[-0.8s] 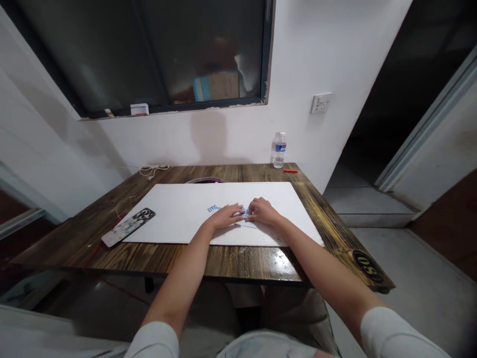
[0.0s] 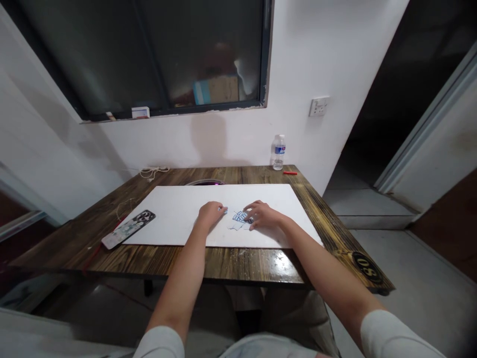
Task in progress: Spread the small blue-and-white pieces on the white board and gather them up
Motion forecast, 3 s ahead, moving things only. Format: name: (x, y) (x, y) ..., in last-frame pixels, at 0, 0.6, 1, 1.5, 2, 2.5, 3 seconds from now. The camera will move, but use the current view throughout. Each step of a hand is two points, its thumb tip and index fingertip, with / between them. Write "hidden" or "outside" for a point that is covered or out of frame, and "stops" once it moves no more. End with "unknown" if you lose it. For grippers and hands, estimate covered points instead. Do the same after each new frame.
small blue-and-white pieces: (240, 218) (242, 216) (241, 216) (241, 229) (235, 224) (235, 217) (241, 215)
left hand: (227, 209)/(225, 212) (231, 221)/(236, 209) (224, 210)/(224, 208) (243, 232)/(248, 228) (236, 215)/(239, 211) (231, 215)/(233, 208) (240, 233)/(247, 213)
right hand: (250, 230)/(245, 220) (251, 216)/(251, 209) (253, 209)/(255, 206) (256, 199)/(257, 203) (256, 199)/(257, 204) (255, 212)/(255, 209) (249, 217)/(251, 209)

